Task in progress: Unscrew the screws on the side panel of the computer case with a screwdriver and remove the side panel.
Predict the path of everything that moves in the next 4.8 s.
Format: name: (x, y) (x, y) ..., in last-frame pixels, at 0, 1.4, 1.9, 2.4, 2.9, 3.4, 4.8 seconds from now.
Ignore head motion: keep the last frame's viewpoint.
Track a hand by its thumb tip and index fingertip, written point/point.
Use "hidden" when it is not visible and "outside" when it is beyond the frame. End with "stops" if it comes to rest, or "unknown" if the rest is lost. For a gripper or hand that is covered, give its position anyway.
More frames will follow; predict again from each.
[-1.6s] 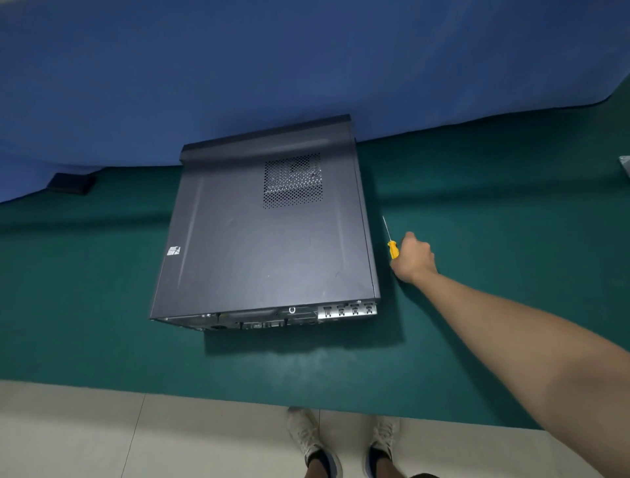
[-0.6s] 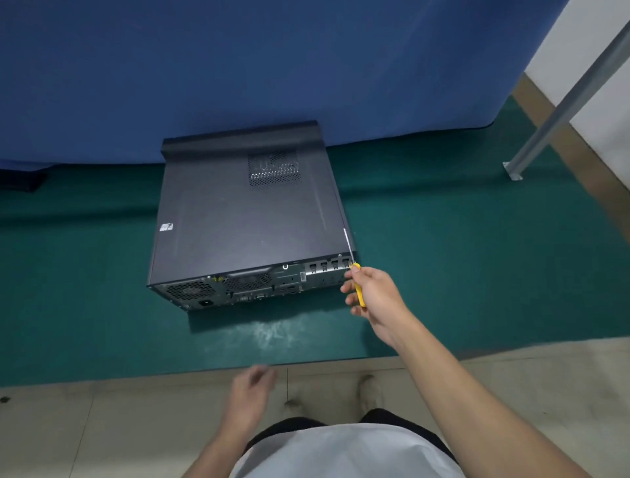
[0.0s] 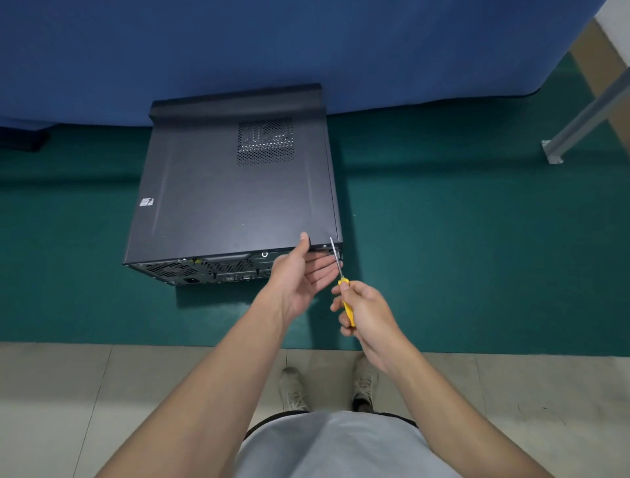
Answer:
yellow-handled screwdriver: (344, 282) (331, 291) stops
left hand: (309, 235)/(331, 256) (308, 235)/(331, 254) (308, 235)/(332, 254) (334, 259)/(333, 255) (329, 259)/(333, 255) (332, 262)/(334, 255) (330, 257)/(327, 254)
right hand: (343, 284)/(333, 294) (332, 292)/(322, 297) (328, 286)/(323, 307) (327, 297)/(311, 301) (323, 307)/(314, 311) (322, 317)/(321, 309) (319, 315)/(323, 306)

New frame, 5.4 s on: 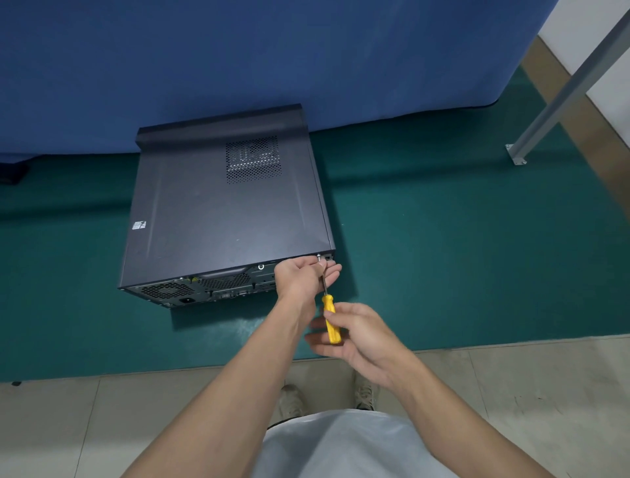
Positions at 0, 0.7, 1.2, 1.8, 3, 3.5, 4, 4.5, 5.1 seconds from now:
yellow-handled screwdriver: (328, 299) (328, 299) (332, 298) (336, 301) (369, 183) (345, 170) (365, 173) (356, 227) (316, 302)
small silver screw: (319, 256) (318, 256) (317, 256) (318, 261) hidden hidden (348, 175) stops
left hand: (323, 265)/(324, 260) (329, 266)/(323, 263) (326, 263)/(324, 261) (321, 257)/(324, 262) (309, 187)/(286, 171) (308, 189)/(285, 175) (310, 186)/(286, 170) (299, 215)/(295, 198) (292, 250)/(315, 271)
right hand: (320, 316)/(312, 316) (322, 320)/(324, 311) (326, 319)/(327, 308) (332, 311)/(336, 306) (366, 188)/(366, 191) (355, 177)/(353, 174) (362, 177)/(368, 176) (351, 228)/(349, 234) (315, 297)/(309, 312)

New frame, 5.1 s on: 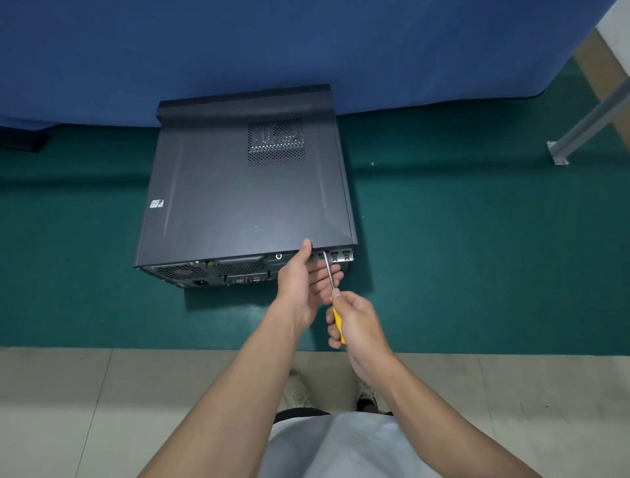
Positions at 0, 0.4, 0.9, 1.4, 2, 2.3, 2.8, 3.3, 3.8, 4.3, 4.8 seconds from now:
left hand: (312, 241)/(334, 264) (313, 237)/(337, 258) (313, 239)/(332, 259) (313, 239)/(332, 258) (312, 240)/(330, 258) (339, 263)/(334, 261) (339, 265)/(331, 260) (339, 266)/(330, 259) (339, 270)/(332, 262) stops
right hand: (333, 291)/(326, 307) (337, 289)/(329, 304) (334, 289)/(325, 301) (334, 289)/(327, 298) (340, 281)/(325, 306) (335, 278)/(329, 302) (327, 316)/(332, 313) (327, 318)/(331, 307) (326, 323)/(330, 308) (328, 328)/(333, 311) (323, 324)/(328, 312)

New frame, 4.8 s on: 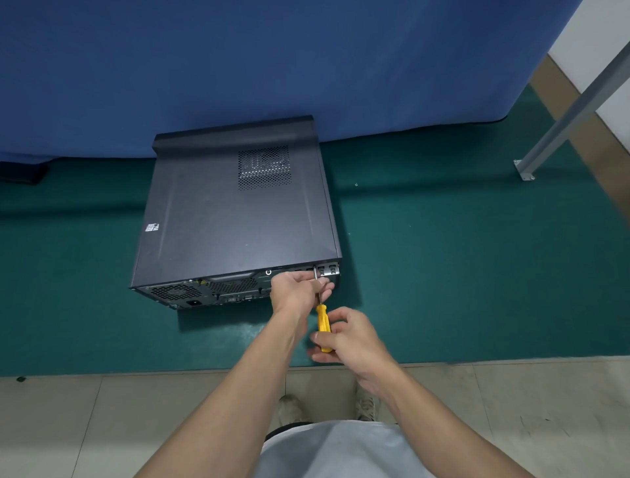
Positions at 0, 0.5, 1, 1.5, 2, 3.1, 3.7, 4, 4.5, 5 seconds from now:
yellow-handled screwdriver: (321, 309) (320, 309) (323, 308) (326, 308) (326, 309) (393, 250) (386, 194) (369, 179) (365, 180) (364, 188)
small silver screw: (315, 269) (315, 270) (315, 270) (316, 270) (319, 273) (366, 255) (361, 172) (345, 165) (342, 169) hidden
left hand: (324, 284)/(319, 278) (321, 281)/(320, 275) (321, 281)/(323, 276) (320, 279)/(320, 274) (319, 274)/(320, 273) (364, 255)/(364, 261) (313, 196)/(291, 180) stops
right hand: (312, 335)/(316, 324) (314, 327)/(317, 322) (316, 324)/(310, 324) (318, 328)/(314, 324) (323, 319)/(320, 317) (368, 252)/(369, 258) (381, 195)/(383, 199) (371, 182)/(371, 184) (369, 183)/(370, 182) (362, 191)/(362, 188)

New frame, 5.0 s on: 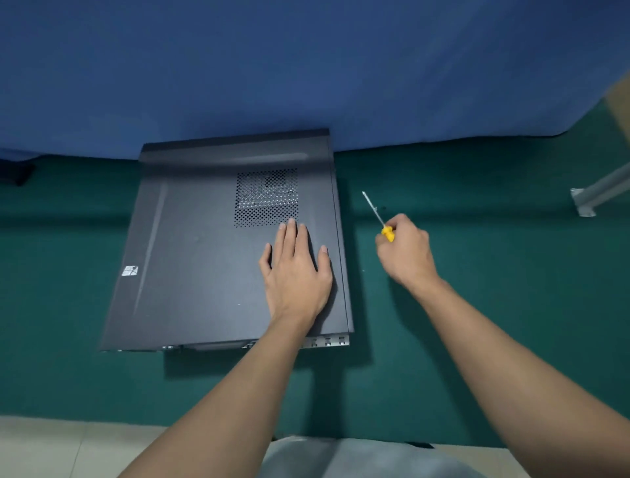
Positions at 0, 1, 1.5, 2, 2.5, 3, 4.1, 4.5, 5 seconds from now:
yellow-handled screwdriver: (387, 231) (180, 398) (167, 412) (164, 412) (156, 419) (158, 407) (170, 405) (142, 422) (154, 410)
small silver screw: hidden (169, 349) (169, 349) (170, 349) (164, 353) (172, 346) (174, 345) (154, 361) (166, 351)
left hand: (319, 247)/(299, 222) (157, 338)/(169, 362) (158, 339)/(182, 356) (157, 341)/(180, 356) (158, 341)/(181, 354) (158, 341)/(178, 354) (178, 366)/(172, 359) stops
right hand: (384, 234)/(384, 229) (172, 397)/(168, 413) (168, 407)/(153, 426) (169, 404)/(144, 426) (163, 408)/(135, 430) (172, 392)/(145, 421) (161, 418)/(172, 423) (136, 440)/(124, 442) (148, 422)/(142, 441)

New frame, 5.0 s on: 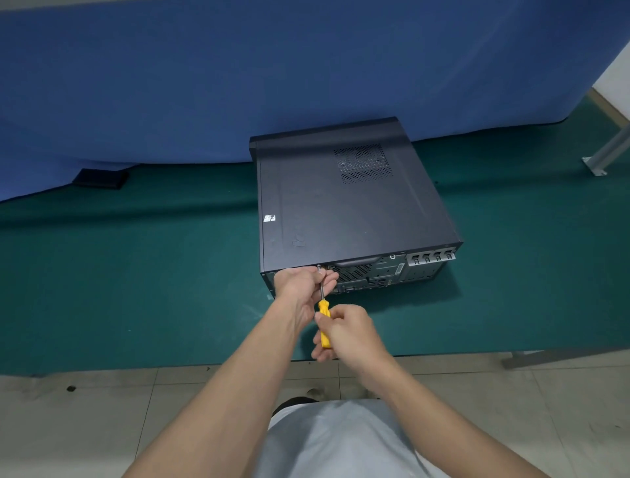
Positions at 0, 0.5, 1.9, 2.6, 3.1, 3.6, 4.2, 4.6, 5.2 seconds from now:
right hand: (319, 315)/(317, 329) (324, 326)/(329, 338) (320, 321)/(321, 318) (323, 329)/(320, 325) (325, 322)/(321, 321) (324, 319)/(320, 321) (324, 323)/(328, 321) stops

